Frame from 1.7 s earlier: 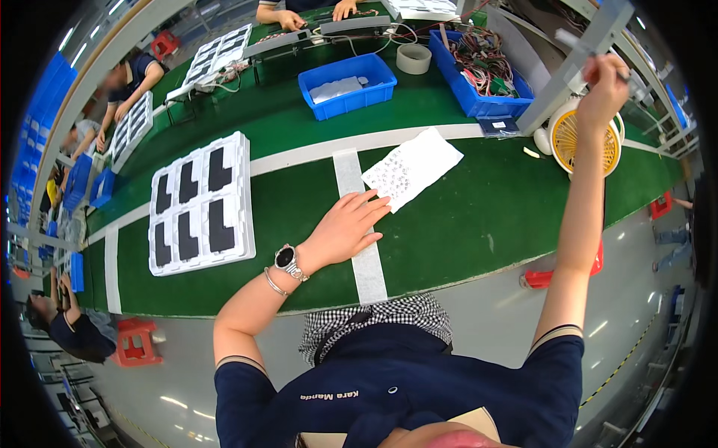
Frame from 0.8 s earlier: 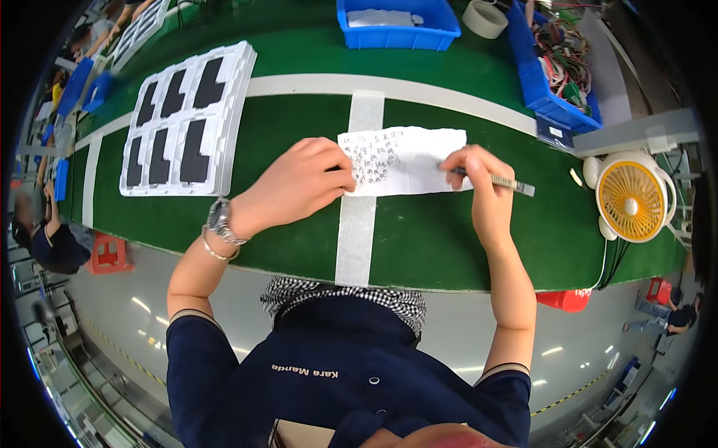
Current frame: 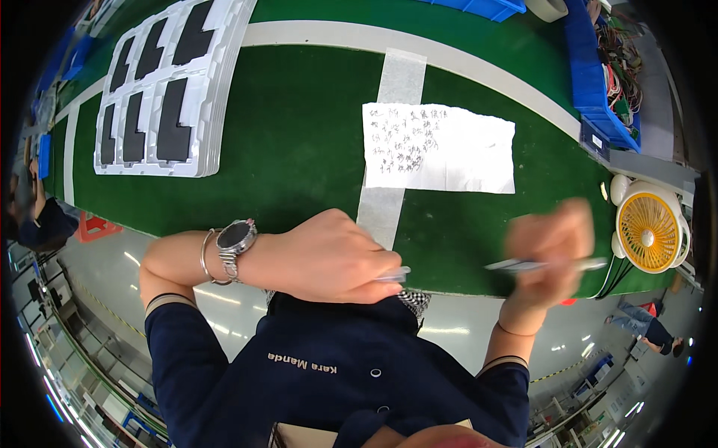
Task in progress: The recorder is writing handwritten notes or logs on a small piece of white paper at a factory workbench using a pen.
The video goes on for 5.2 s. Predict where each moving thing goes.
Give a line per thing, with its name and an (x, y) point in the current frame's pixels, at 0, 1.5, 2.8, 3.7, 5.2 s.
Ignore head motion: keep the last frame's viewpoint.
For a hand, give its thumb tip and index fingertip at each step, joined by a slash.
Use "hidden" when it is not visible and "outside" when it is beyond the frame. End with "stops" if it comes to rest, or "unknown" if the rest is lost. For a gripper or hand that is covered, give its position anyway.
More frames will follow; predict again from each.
small white paper with handwriting: (439, 148) (416, 146) (422, 150) (423, 153) hidden
black gel pen: (546, 265) (475, 154) (508, 166) (495, 158) (498, 158)
clear plastic pen cap: (393, 276) (417, 261) (420, 191) (419, 196) hidden
left hand: (380, 289)/(367, 267) (419, 243)/(456, 217) (406, 168)/(443, 146) (400, 166)/(444, 156) unknown
right hand: (549, 247)/(548, 243) (455, 155)/(459, 114) (510, 127)/(471, 150) (476, 127)/(477, 145) (475, 127)/(482, 148)

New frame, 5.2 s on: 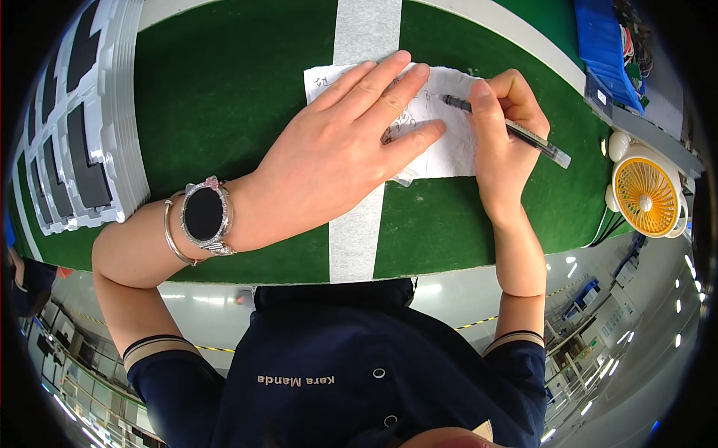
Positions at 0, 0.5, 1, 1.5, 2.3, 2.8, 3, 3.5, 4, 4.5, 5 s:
small white paper with handwriting: hidden (404, 122) (404, 121) (413, 119) (413, 119) (420, 113) (418, 113) (422, 113) (414, 121) stops
black gel pen: (505, 125) (509, 126) (512, 125) (592, 144) (546, 193) (548, 193) (544, 188) (536, 166) (496, 153) (488, 142) (488, 142)
clear plastic pen cap: hidden (403, 179) (403, 178) (406, 232) (400, 246) (413, 187) (406, 179) (407, 182) (395, 186) stops
right hand: (474, 82)/(482, 109) (478, 85)/(485, 113) (486, 85)/(490, 111) (623, 129)/(578, 112) (585, 176)/(514, 173) (568, 165)/(516, 171) (566, 161)/(515, 169) (563, 143)/(498, 120) (468, 109)/(474, 134) (455, 97)/(463, 120) (451, 99)/(460, 117)

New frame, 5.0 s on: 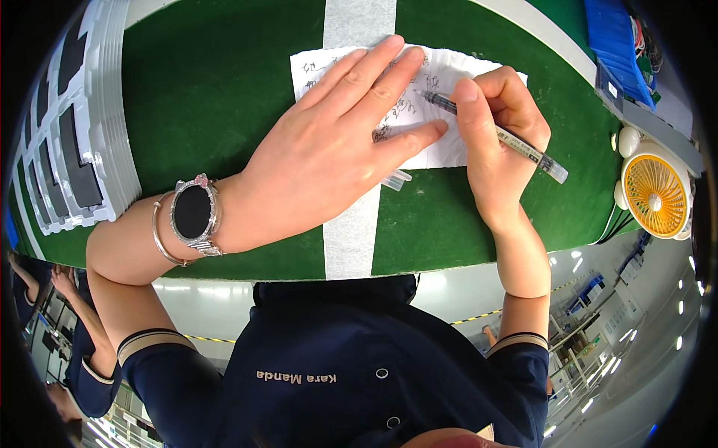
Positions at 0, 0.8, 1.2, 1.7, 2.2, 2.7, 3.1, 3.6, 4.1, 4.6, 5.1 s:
black gel pen: (494, 131) (499, 135) (499, 130) (502, 131) (510, 130) (562, 126) (530, 124) (532, 152) (489, 151) (483, 154) (491, 151)
right hand: (452, 83)/(463, 104) (457, 88)/(468, 111) (463, 81)/(470, 105) (466, 83)/(472, 109) (484, 81)/(484, 107) (578, 92)/(529, 80) (507, 73)/(506, 94) (532, 103)/(498, 116) (456, 107)/(466, 134) stops

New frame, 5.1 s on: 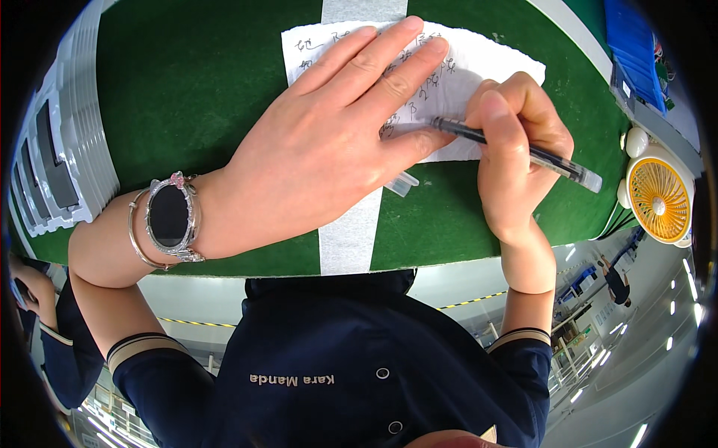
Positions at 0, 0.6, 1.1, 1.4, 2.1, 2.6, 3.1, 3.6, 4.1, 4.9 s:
black gel pen: (514, 146) (514, 141) (514, 143) (516, 141) (543, 136) (563, 147) (511, 170) (496, 161) (495, 160) (500, 164)
clear plastic pen cap: (402, 184) (400, 185) (401, 185) (401, 185) (400, 185) (397, 190) (369, 196) (371, 199) stops
left hand: (383, 155)/(430, 132) (396, 108)/(430, 98) (395, 107)/(429, 98) (394, 106)/(427, 96) (396, 108)/(436, 98) (384, 120)/(439, 106) (352, 165)/(415, 143) (362, 167)/(413, 144) stops
right hand: (477, 95)/(483, 125) (485, 89)/(488, 123) (484, 90)/(488, 123) (488, 87)/(490, 121) (533, 89)/(520, 118) (598, 114)/(544, 114) (503, 129)/(487, 147) (463, 119)/(475, 142) stops

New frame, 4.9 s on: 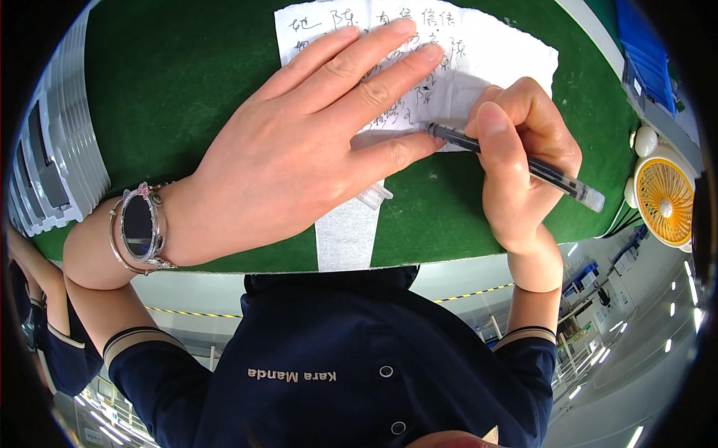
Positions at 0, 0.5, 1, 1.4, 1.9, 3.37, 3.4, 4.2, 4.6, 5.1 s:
black gel pen: (514, 159) (526, 152) (521, 153) (567, 138) (588, 148) (521, 160) stops
right hand: (473, 109)/(487, 137) (514, 101)/(513, 138) (508, 103)/(506, 137) (614, 118)/(547, 101) (651, 159)/(558, 88) (489, 116)/(501, 136) (487, 115)/(501, 136) (477, 111)/(489, 130) stops

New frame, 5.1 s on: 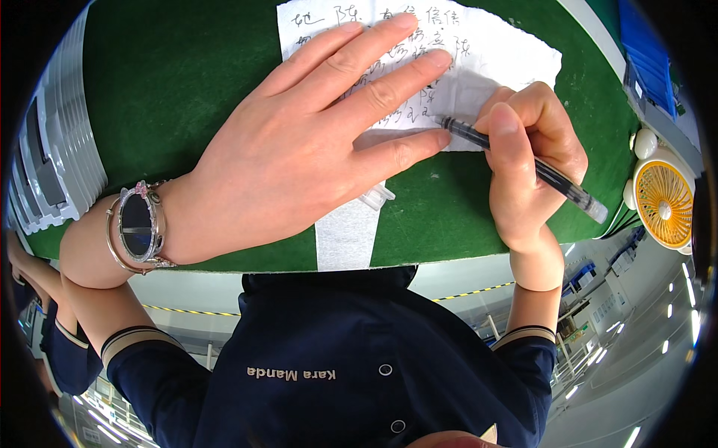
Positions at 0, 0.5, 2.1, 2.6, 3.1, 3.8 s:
black gel pen: (523, 158) (525, 158) (526, 157) (530, 157) (564, 137) (635, 128)
right hand: (482, 112)/(494, 134) (484, 112)/(495, 134) (499, 104)/(504, 139) (495, 106)/(500, 134) (562, 97)/(548, 123) (668, 141)/(634, 98)

